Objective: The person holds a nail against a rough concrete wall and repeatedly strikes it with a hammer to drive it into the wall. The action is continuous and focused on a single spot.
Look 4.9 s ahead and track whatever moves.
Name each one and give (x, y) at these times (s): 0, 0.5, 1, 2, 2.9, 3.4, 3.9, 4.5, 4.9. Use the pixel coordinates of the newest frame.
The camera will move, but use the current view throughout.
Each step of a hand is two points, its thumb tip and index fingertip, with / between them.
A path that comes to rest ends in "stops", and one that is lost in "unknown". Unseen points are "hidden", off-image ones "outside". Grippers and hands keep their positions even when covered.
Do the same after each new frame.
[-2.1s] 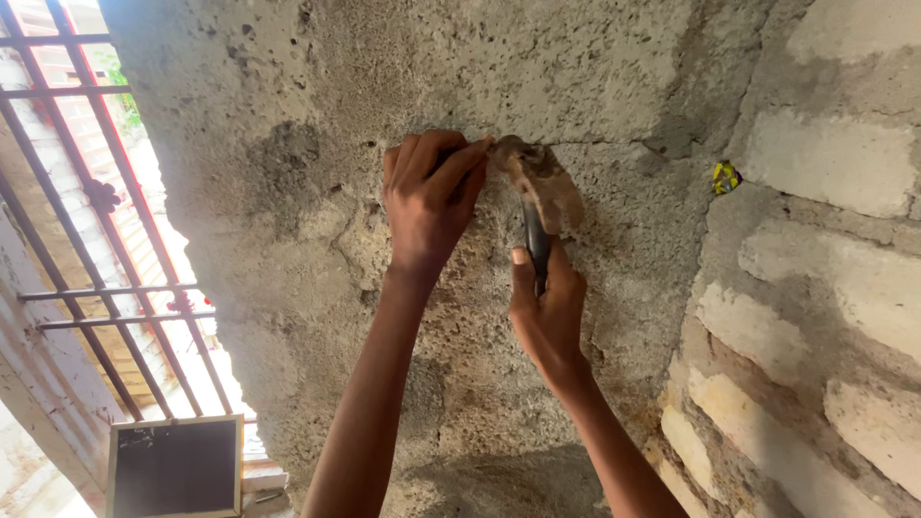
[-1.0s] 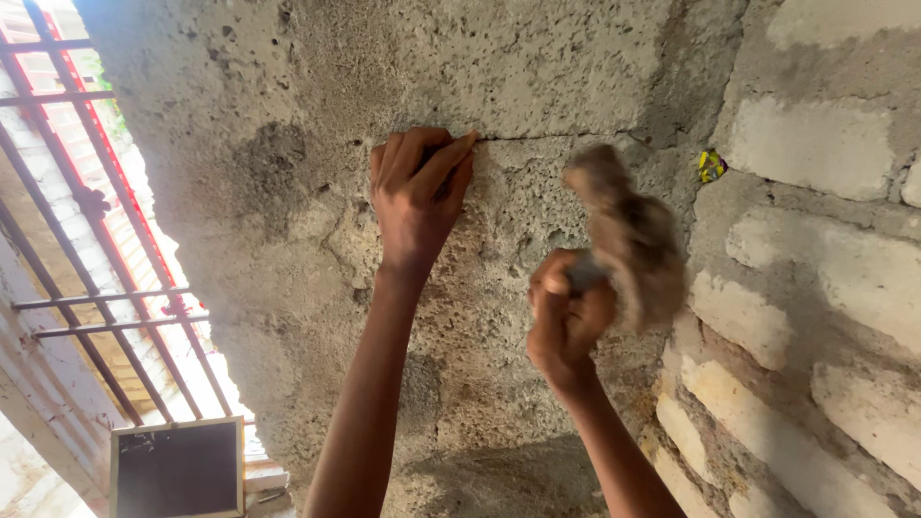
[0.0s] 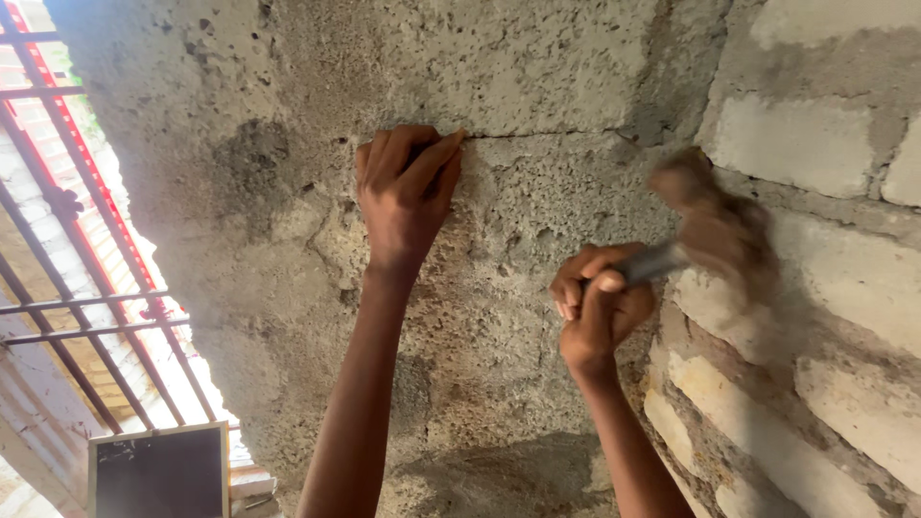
rusty claw hammer with dark handle: (698, 245) (684, 289) (501, 209) (707, 310) (544, 214) (789, 337) (608, 237) (546, 200) (593, 255)
right hand: (610, 279)/(581, 278) (593, 298)/(575, 282) (488, 261)/(485, 255) (616, 309)/(589, 290) (513, 262)/(509, 278) (661, 321)/(624, 295) (549, 270)/(536, 283) (517, 249)/(513, 261) (529, 276)/(527, 297)

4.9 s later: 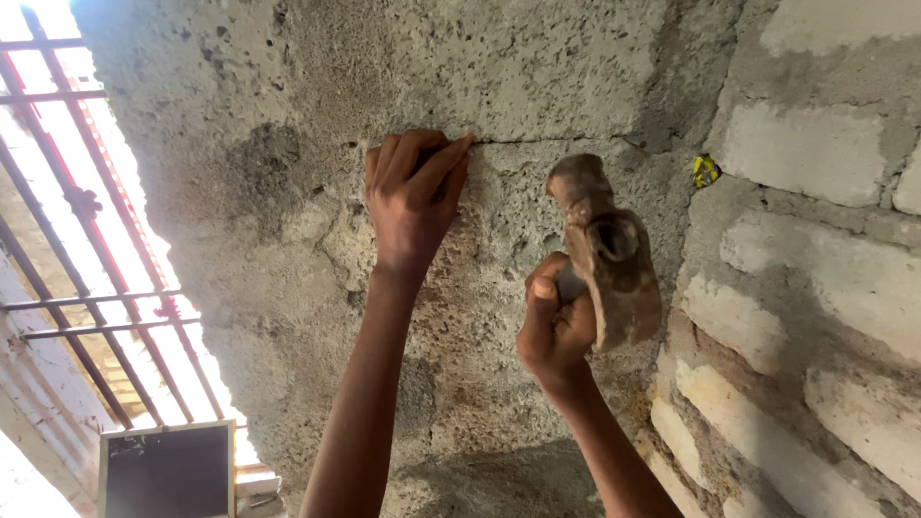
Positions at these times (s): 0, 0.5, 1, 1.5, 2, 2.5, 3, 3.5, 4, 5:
rusty claw hammer with dark handle: (602, 259) (542, 246) (507, 210) (571, 282) (538, 232) (508, 208) (618, 387) (554, 240) (521, 212) (571, 245)
right hand: (537, 279)/(535, 300) (514, 269)/(514, 264) (492, 259)/(494, 238) (521, 276)/(513, 295) (504, 269)/(504, 259) (496, 262)/(496, 251) (546, 343)/(552, 311) (520, 272)/(515, 260) (501, 260)/(503, 258) (533, 272)/(546, 238)

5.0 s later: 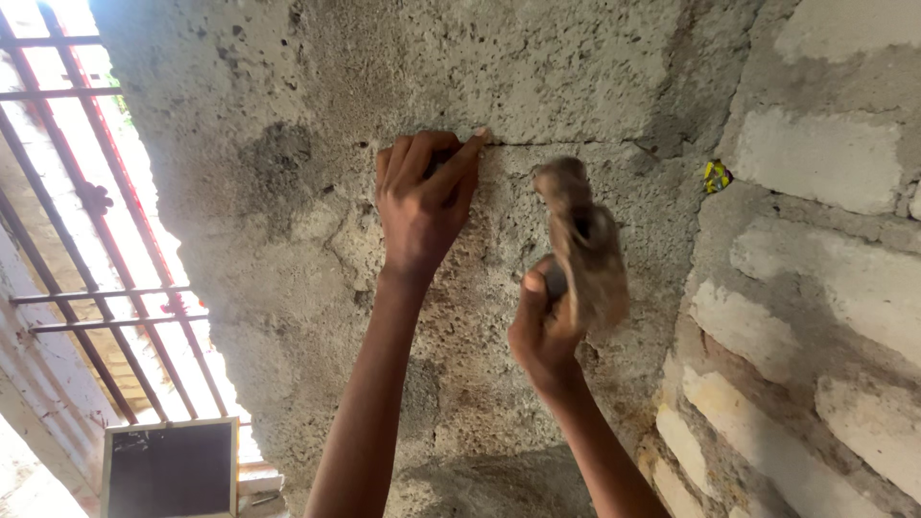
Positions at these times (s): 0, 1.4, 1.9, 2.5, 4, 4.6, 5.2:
rusty claw hammer with dark handle: (580, 250) (579, 264) (516, 216) (669, 273) (586, 241) (584, 215) (666, 308)
right hand: (541, 277)/(555, 244) (524, 282)/(523, 300) (502, 267)/(505, 262) (578, 302)/(562, 305) (529, 275)/(525, 290) (526, 266)/(519, 287) (565, 309)/(550, 298)

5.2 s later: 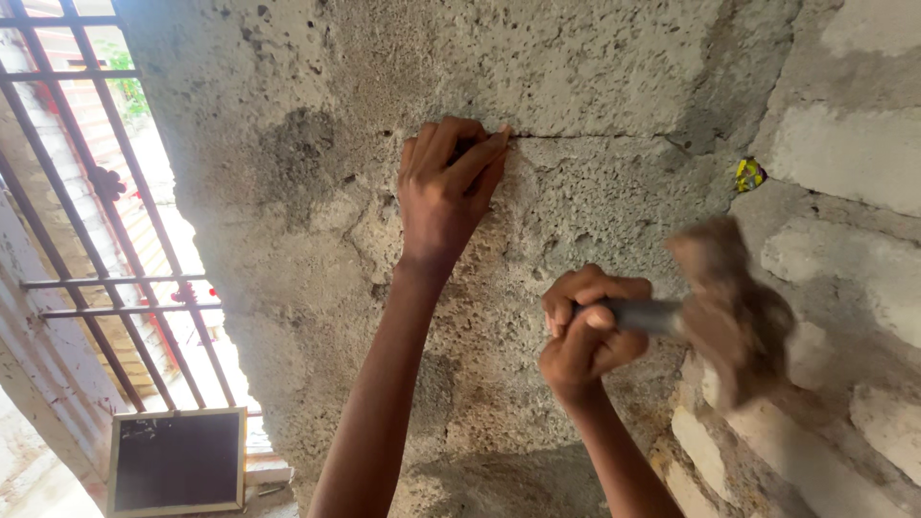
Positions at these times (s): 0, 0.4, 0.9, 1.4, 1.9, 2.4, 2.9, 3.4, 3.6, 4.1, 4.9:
rusty claw hammer with dark handle: (705, 314) (564, 192) (692, 281) (680, 276) (540, 216) (729, 306) (715, 317) (563, 205) (601, 220) (789, 414) (579, 203)
right hand: (597, 312)/(578, 299) (532, 249)/(529, 265) (599, 287)/(582, 290) (591, 288)/(574, 294) (517, 273)/(517, 274) (620, 301)/(592, 296) (610, 311)/(591, 299) (529, 258)/(531, 276) (549, 263)/(543, 277) (658, 366)/(638, 319) (538, 257)/(532, 267)

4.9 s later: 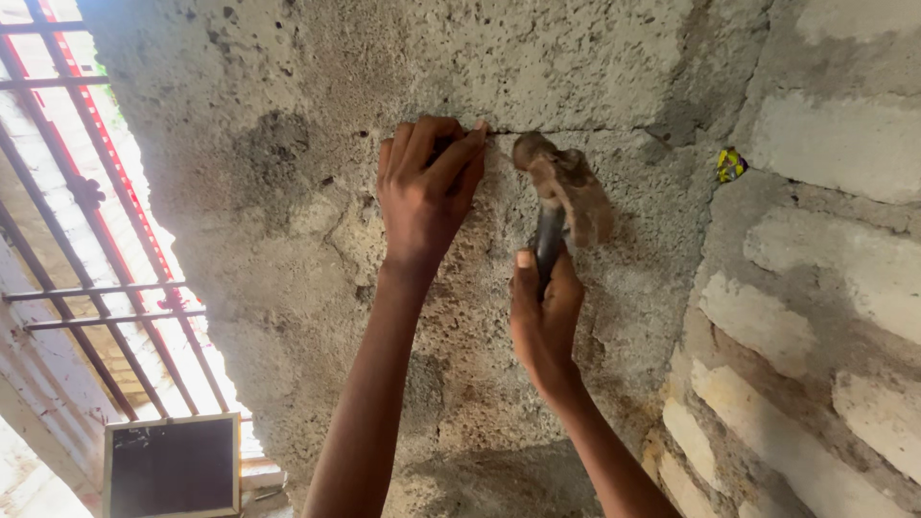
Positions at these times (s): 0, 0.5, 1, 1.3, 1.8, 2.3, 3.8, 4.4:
rusty claw hammer with dark handle: (560, 201) (733, 329) (660, 291) (542, 197) (635, 236) (686, 304) (661, 272) (569, 226)
right hand: (520, 257)/(516, 267) (621, 306)/(596, 299) (572, 297)/(555, 295) (510, 261)/(507, 271) (557, 270)/(542, 282) (586, 304)/(568, 294) (571, 280)/(556, 280) (525, 269)/(519, 288)

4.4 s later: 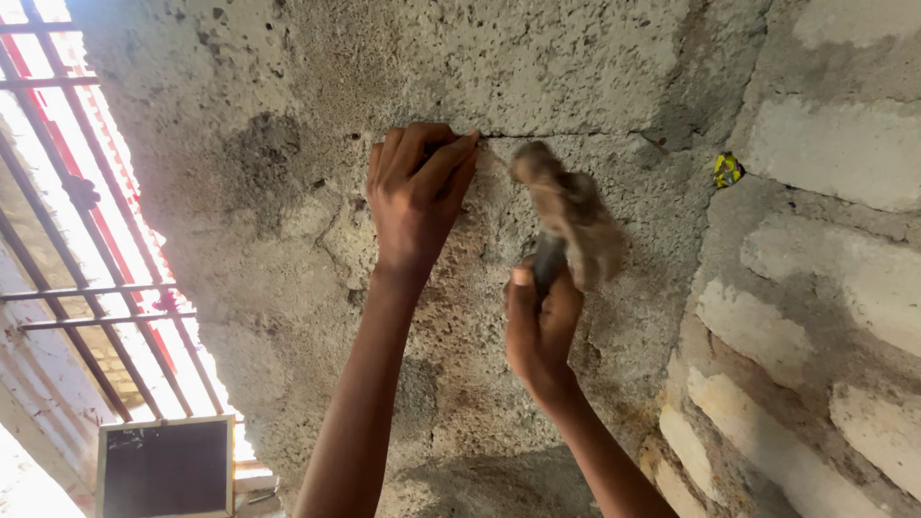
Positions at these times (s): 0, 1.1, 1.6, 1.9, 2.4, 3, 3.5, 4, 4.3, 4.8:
rusty claw hammer with dark handle: (566, 227) (518, 207) (642, 259) (749, 371) (561, 234) (610, 232) (690, 376) (523, 190) (553, 205) (756, 380)
right hand: (521, 271)/(515, 290) (493, 267)/(495, 281) (560, 284)/(540, 297) (623, 338)/(606, 308) (518, 265)/(511, 280) (543, 273)/(527, 289) (590, 343)/(575, 316) (505, 256)/(505, 257) (516, 258)/(510, 264) (629, 350)/(606, 310)

